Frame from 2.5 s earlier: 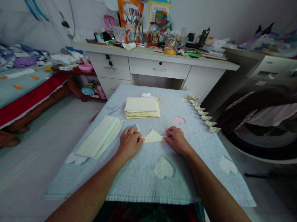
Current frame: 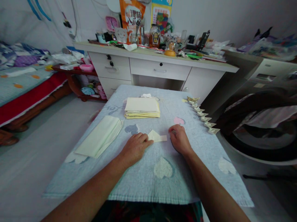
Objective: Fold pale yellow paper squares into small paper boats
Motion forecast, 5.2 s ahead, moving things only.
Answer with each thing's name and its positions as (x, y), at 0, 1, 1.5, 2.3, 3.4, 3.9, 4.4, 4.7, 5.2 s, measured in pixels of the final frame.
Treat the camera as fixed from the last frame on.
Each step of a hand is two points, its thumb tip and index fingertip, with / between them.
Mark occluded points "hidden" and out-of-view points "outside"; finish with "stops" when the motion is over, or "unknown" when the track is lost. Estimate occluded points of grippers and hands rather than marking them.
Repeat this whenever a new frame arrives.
pale yellow folded paper: (154, 136) (152, 136) (151, 137) (153, 137) (154, 132) (155, 137) (156, 135) (160, 132) (161, 132)
left hand: (149, 146)/(154, 143) (147, 140)/(146, 141) (141, 141)/(141, 140) (140, 138)/(140, 139) (151, 142)/(153, 142) (159, 151)/(156, 139) (158, 147)/(155, 141) (162, 140)/(160, 137) (159, 137)/(159, 135)
right hand: (172, 134)/(168, 132) (151, 140)/(154, 136) (153, 140)/(154, 131) (170, 136)/(167, 129) (161, 134)/(158, 136) (157, 139)/(159, 140) (155, 141)/(159, 142) (160, 136)/(162, 138) (159, 135)/(162, 138)

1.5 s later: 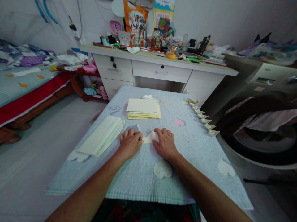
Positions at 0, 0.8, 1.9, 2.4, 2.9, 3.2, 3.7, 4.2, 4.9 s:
pale yellow folded paper: (151, 138) (153, 138) (155, 133) (156, 138) (157, 135) (161, 133) (161, 133) (160, 131) (159, 134)
left hand: (141, 141)/(141, 141) (140, 138)/(141, 139) (151, 142)/(154, 142) (160, 152)/(156, 139) (159, 148)/(156, 142) (162, 140)/(161, 138) (160, 138)/(160, 136) (156, 137)/(157, 130) (155, 139)/(155, 127)
right hand: (154, 141)/(154, 132) (170, 137)/(167, 130) (161, 134)/(159, 137) (157, 139)/(159, 141) (156, 141)/(159, 142) (160, 136)/(163, 139) (160, 135)/(163, 139) (160, 137)/(160, 131) (159, 138)/(160, 136)

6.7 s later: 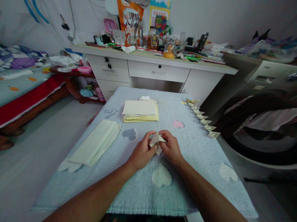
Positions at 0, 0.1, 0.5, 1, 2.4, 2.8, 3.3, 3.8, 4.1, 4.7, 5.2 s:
pale yellow folded paper: (157, 142) (157, 142) (156, 141) (156, 145) (159, 150) (155, 147) (156, 146) (153, 146) (153, 150) (154, 149) (154, 153)
left hand: (157, 146)/(157, 134) (156, 145)/(156, 133) (154, 142)/(154, 132) (153, 144)/(155, 135) (154, 139)/(156, 141) (151, 137)/(151, 140) (152, 139)/(152, 141) (150, 138)/(149, 141) (153, 141)/(151, 145) (154, 142)/(154, 143) (153, 141)/(151, 145)
right hand: (161, 143)/(157, 136) (161, 142)/(157, 135) (158, 142)/(156, 136) (161, 144)/(159, 142) (155, 146)/(156, 143) (159, 145)/(154, 141) (162, 144)/(155, 140) (161, 144)/(156, 141) (156, 142)/(156, 145) (156, 141)/(157, 145) (154, 144)/(155, 148)

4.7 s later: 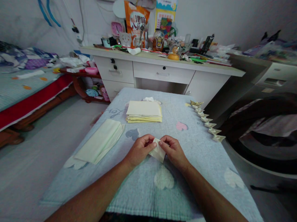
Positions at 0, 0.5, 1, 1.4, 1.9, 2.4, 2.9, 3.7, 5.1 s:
pale yellow folded paper: (157, 150) (157, 154) (159, 149) (157, 144) (158, 140) (160, 139) (160, 139) (160, 139) (156, 140)
left hand: (158, 144)/(157, 144) (156, 142)/(155, 147) (160, 148)/(158, 141) (158, 144)/(155, 136) (157, 142)/(156, 136) (156, 145)/(159, 140) (154, 147)/(157, 146) (155, 147)/(158, 148) (156, 142)/(152, 129)
right hand: (159, 142)/(160, 147) (157, 145)/(158, 149) (161, 140)/(161, 145) (160, 144)/(161, 134) (160, 145)/(161, 138) (159, 145)/(164, 129) (158, 146)/(162, 134) (157, 147)/(164, 130) (161, 143)/(163, 130)

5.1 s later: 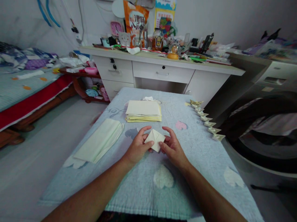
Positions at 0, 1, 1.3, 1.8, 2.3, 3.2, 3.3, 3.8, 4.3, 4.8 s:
pale yellow folded paper: (155, 139) (158, 149) (159, 150) (158, 151) (158, 152) (158, 154) (158, 154) (160, 154) (161, 154) (160, 151)
left hand: (155, 141)/(151, 128) (156, 143)/(157, 145) (157, 146)/(155, 146) (158, 144)/(156, 147) (158, 144)/(155, 146) (159, 145)/(158, 148) (159, 145)/(158, 148) (159, 145)/(158, 149) (160, 145)/(158, 150) (160, 146)/(158, 144)
right hand: (161, 142)/(162, 129) (159, 142)/(160, 144) (158, 143)/(160, 145) (158, 142)/(161, 144) (158, 142)/(160, 144) (156, 147)/(160, 144) (156, 147)/(160, 145) (160, 142)/(161, 147) (158, 143)/(161, 147) (164, 138)/(162, 146)

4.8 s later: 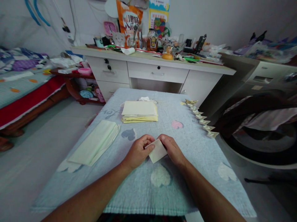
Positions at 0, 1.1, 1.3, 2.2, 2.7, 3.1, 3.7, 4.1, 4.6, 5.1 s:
pale yellow folded paper: (157, 150) (156, 150) (157, 147) (157, 148) (157, 149) (156, 149) (159, 147) (155, 140) (153, 137) (154, 145)
left hand: (156, 145)/(155, 143) (155, 145)/(153, 145) (154, 145)/(149, 146) (156, 147)/(154, 147) (155, 145)/(154, 148) (154, 145)/(153, 148) (153, 143)/(152, 143) (150, 137)/(148, 140) (149, 134)/(146, 138) (150, 145)/(152, 143)
right hand: (160, 138)/(159, 146) (157, 142)/(159, 145) (159, 140)/(161, 142) (158, 141)/(161, 144) (157, 142)/(160, 144) (155, 144)/(158, 145) (159, 141)/(161, 144) (157, 143)/(158, 143) (160, 137)/(160, 144) (160, 143)/(159, 143)

